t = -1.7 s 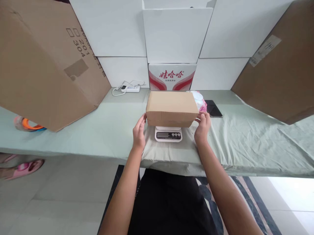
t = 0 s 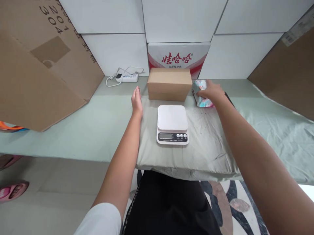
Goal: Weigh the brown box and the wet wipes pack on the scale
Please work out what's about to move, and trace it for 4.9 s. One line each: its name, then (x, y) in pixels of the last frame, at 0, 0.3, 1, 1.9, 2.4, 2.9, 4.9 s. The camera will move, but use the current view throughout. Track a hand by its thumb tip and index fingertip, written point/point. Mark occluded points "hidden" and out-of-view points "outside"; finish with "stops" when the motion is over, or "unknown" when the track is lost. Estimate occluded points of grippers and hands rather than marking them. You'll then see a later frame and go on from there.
pink and teal wet wipes pack: (203, 93) (197, 98) (175, 113) (212, 96) stops
left hand: (135, 87)/(138, 85) (136, 87)/(139, 85) (147, 88)/(143, 82) (149, 90)/(147, 84) (156, 93)/(154, 87) (153, 91)/(152, 87) (155, 90)/(155, 86)

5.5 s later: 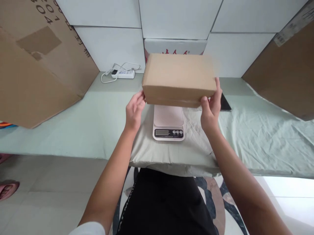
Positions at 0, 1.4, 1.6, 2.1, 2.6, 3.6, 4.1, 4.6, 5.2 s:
small brown cardboard box: (179, 80) (176, 101) (176, 101) (176, 101) (176, 101) (167, 68) (167, 79) stops
left hand: (144, 99)/(145, 87) (132, 117)/(133, 107) (132, 117)/(134, 107) (133, 117)/(135, 107) (129, 117)/(137, 108) (136, 74)/(145, 77) unknown
right hand: (203, 97)/(217, 73) (224, 114)/(221, 106) (224, 113)/(214, 111) (223, 112)/(213, 112) (221, 111)/(210, 112) (191, 72)/(193, 61) (185, 77)/(185, 73) (186, 73)/(187, 67) (192, 95)/(206, 81)

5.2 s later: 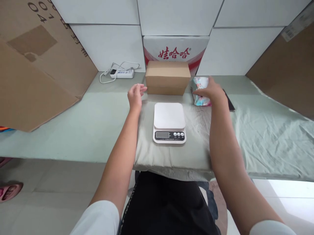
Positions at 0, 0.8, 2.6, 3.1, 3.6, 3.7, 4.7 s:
pink and teal wet wipes pack: (203, 91) (185, 99) (172, 111) (172, 111) (172, 111) (172, 111) (209, 96)
left hand: (139, 81)/(144, 87) (142, 85)/(147, 91) (143, 83)/(148, 92) stops
right hand: (194, 95)/(208, 80) (188, 103)/(181, 88) (205, 93)/(205, 109) (200, 96)/(204, 110) unknown

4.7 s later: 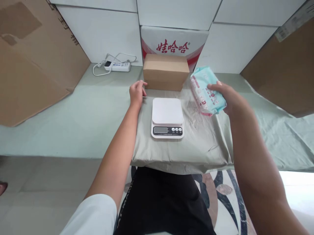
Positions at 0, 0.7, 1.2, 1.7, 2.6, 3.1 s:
small brown cardboard box: (166, 71) (166, 71) (166, 71) (164, 68) (176, 97) (175, 96)
pink and teal wet wipes pack: (208, 91) (197, 86) (204, 86) stops
left hand: (143, 78)/(147, 86) (138, 77)/(143, 84) (140, 76)/(140, 74) (140, 74)/(143, 69) (136, 118)/(141, 105) (117, 112)/(127, 113)
right hand: (206, 89)/(207, 87) (190, 78)/(201, 76) (187, 64)/(193, 59) unknown

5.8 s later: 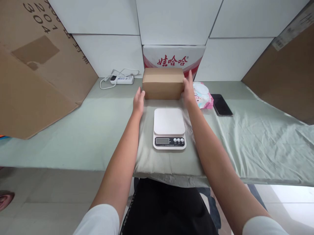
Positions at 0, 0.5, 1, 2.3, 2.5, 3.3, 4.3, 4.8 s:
pink and teal wet wipes pack: (202, 96) (197, 96) hidden (169, 116) stops
left hand: (144, 89)/(142, 85) (136, 88)/(136, 87) (135, 88)/(135, 86) (135, 90)/(135, 86) (135, 89)/(135, 85) (135, 89)/(136, 85) stops
right hand: (186, 73)/(187, 67) (188, 101)/(202, 82) unknown

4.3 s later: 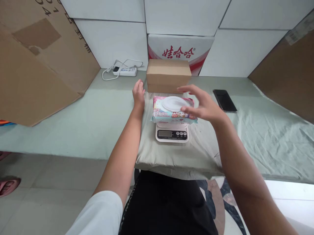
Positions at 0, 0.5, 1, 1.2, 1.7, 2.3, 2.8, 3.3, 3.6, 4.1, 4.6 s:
small brown cardboard box: (168, 76) (168, 76) (168, 76) (168, 76) (168, 76) (176, 73) (181, 103) (182, 104) (182, 104) (182, 104) (182, 102)
pink and teal wet wipes pack: (174, 110) (175, 108) (208, 91) (205, 87) (211, 89) stops
left hand: (141, 80)/(141, 77) (141, 82)/(142, 77) (142, 79)/(142, 78) (141, 79)/(142, 78) (145, 80)/(145, 78) (140, 83)/(146, 82) (142, 119)/(146, 112) (142, 119)/(145, 109) (137, 117)/(140, 106) (139, 117)/(143, 108) (142, 114)/(147, 101)
right hand: (176, 108)/(174, 92) (172, 118)/(162, 97) (202, 89)/(209, 82) (199, 85)/(213, 76) (189, 73)/(192, 65) (196, 89)/(209, 68) (205, 120)/(216, 96) (209, 121)/(217, 98) (221, 115)/(232, 98) (222, 114)/(227, 98) (216, 115)/(216, 94)

